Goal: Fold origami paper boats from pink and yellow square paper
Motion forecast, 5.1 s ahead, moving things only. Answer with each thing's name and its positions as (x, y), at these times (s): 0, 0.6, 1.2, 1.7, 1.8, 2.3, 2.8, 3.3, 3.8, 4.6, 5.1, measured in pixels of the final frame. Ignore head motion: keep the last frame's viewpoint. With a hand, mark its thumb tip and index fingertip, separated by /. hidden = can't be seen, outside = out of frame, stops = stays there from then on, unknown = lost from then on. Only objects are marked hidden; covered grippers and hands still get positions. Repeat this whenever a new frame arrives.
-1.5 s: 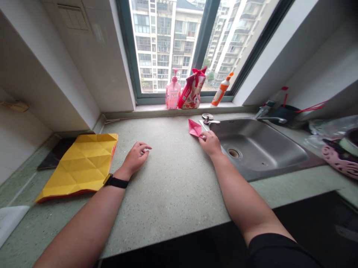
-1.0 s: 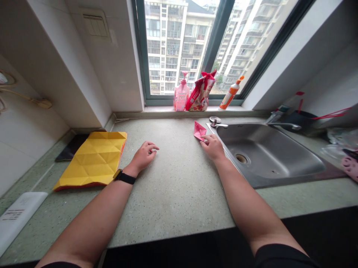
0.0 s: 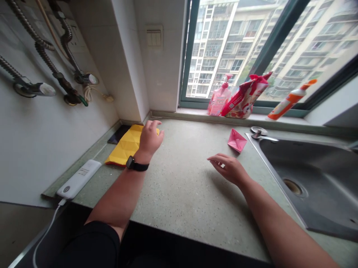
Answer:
golden yellow creased paper sheet: (128, 145) (135, 144) (136, 143) (135, 144) (135, 143) (140, 139) (178, 168) (185, 166) (186, 168) stops
left hand: (161, 132)/(162, 127) (148, 163)/(143, 158) (144, 164)/(141, 161) (143, 161)/(140, 161) (141, 159)/(139, 161) (151, 152)/(151, 154) (192, 178)/(193, 178) (192, 195)/(194, 173) (195, 198)/(202, 184) (196, 201)/(203, 186) (196, 199)/(205, 192)
right hand: (212, 161)/(208, 163) (208, 163)/(206, 164) (208, 163)/(206, 165) (208, 163)/(205, 165) (208, 163)/(205, 165) (207, 163)/(204, 165) (198, 164)/(197, 163) (204, 160)/(202, 150) (178, 169)/(171, 165) (189, 134)/(189, 129) (187, 161)/(184, 150)

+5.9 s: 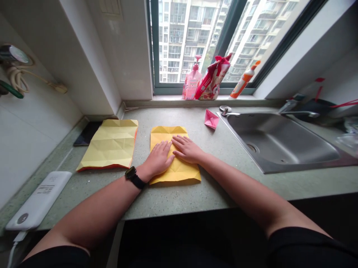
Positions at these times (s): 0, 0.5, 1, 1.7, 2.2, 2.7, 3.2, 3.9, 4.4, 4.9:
golden yellow creased paper sheet: (174, 154) (169, 154) (171, 152) (175, 150) (168, 132) (170, 138) (177, 140) (180, 147) (176, 144) (169, 144)
left hand: (174, 156)/(172, 144) (163, 135)/(160, 129) (182, 182)/(189, 168) (182, 173)/(184, 174) (143, 129)/(141, 132) (151, 136)/(152, 133) (160, 145)/(152, 125) (160, 155)/(164, 155) (159, 148)/(153, 144) (171, 154)/(171, 145)
right hand: (173, 151)/(170, 140) (171, 151)/(168, 140) (179, 145)/(171, 138) (190, 132)/(186, 129) (211, 122)/(208, 119) (179, 156)/(171, 140) (191, 141)/(184, 141) (197, 152)/(191, 150) (192, 146)/(189, 136) (186, 145)/(182, 129)

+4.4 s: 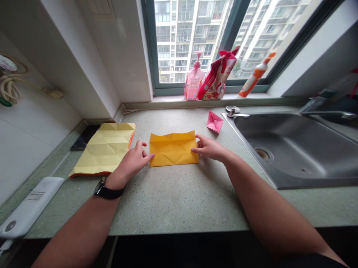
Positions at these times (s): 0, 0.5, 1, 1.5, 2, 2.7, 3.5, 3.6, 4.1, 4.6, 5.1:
golden yellow creased paper sheet: (173, 149) (165, 149) stops
left hand: (153, 154)/(148, 149) (166, 160)/(168, 150) (166, 160)/(166, 150) (167, 160)/(167, 151) (165, 160)/(167, 152) (161, 167)/(166, 168) (145, 161)/(140, 164) (146, 152)/(147, 149) (164, 162)/(164, 149) (157, 163)/(161, 150) (141, 168)/(148, 148)
right hand: (191, 151)/(188, 140) (184, 151)/(180, 133) (173, 167)/(168, 166) (175, 165)/(176, 168) (191, 160)/(196, 168) (173, 168)/(168, 167) (174, 168)/(169, 167) (175, 168)/(168, 167) (180, 166)/(166, 166) (181, 165)/(169, 166) (195, 159)/(186, 163)

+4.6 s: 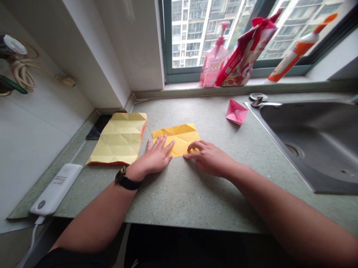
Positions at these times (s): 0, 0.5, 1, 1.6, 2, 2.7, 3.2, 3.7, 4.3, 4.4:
golden yellow creased paper sheet: (176, 141) (177, 142) (178, 140) (178, 142) (178, 141) (184, 141) (188, 141) (189, 143) (185, 144) (185, 142)
left hand: (170, 156)/(174, 142) (153, 159)/(160, 139) (175, 161)/(177, 143) (177, 160)/(177, 147) (177, 159)/(177, 148) (164, 153)/(178, 149) (167, 148)/(179, 142) (168, 144)/(173, 144) (169, 150)/(173, 150) (171, 150)/(173, 151)
right hand: (196, 159)/(183, 159) (211, 152)/(201, 156) (207, 146)/(197, 146) (198, 142)/(194, 137) (196, 149)/(190, 141) (197, 146)/(195, 147) (204, 137)/(198, 137) (200, 144)/(194, 141) (199, 153)/(194, 154) (198, 151)/(196, 154)

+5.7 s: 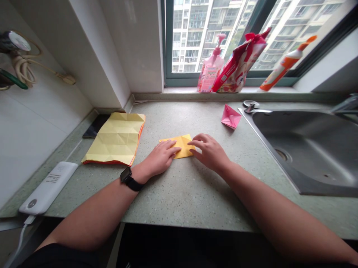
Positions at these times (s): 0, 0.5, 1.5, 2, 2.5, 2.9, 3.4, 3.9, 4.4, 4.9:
left hand: (174, 155)/(182, 152) (172, 158)/(186, 160) (175, 160)/(180, 163) (152, 159)/(162, 164) (178, 166)/(184, 159) (181, 168)/(186, 160) (180, 166)/(185, 160) (165, 163)/(166, 166) (165, 151)/(166, 139) (162, 150)/(166, 137)
right hand: (191, 150)/(187, 149) (188, 160)/(186, 162) (191, 158)/(192, 162) (192, 159)/(192, 163) (191, 160)/(190, 164) (201, 156)/(202, 163) (191, 156)/(189, 159) (190, 156)/(190, 161) (192, 159)/(192, 164) (193, 155)/(192, 159)

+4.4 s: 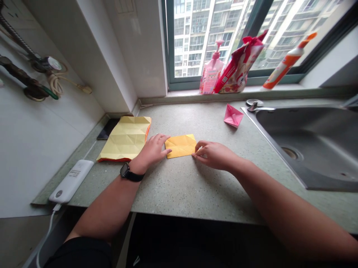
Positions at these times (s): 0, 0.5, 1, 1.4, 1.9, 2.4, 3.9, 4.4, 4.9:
golden yellow creased paper sheet: (181, 146) (181, 146) (175, 136) (173, 136) (178, 140) (181, 145) (181, 145) (181, 143) (181, 142)
left hand: (170, 149)/(171, 139) (167, 148)/(171, 137) (165, 138)/(160, 139) (175, 149)/(177, 149) (183, 162)/(184, 151) (184, 164)/(184, 165) (184, 162)/(188, 160) (184, 160)/(187, 162) (183, 161)/(185, 164)
right hand: (196, 157)/(196, 162) (196, 152)/(195, 156) (195, 148)/(189, 149) (193, 149)/(186, 139) (196, 151)/(192, 152) (200, 156)/(198, 159) (192, 146)/(190, 148) (191, 162)/(191, 165) (190, 162)/(188, 163)

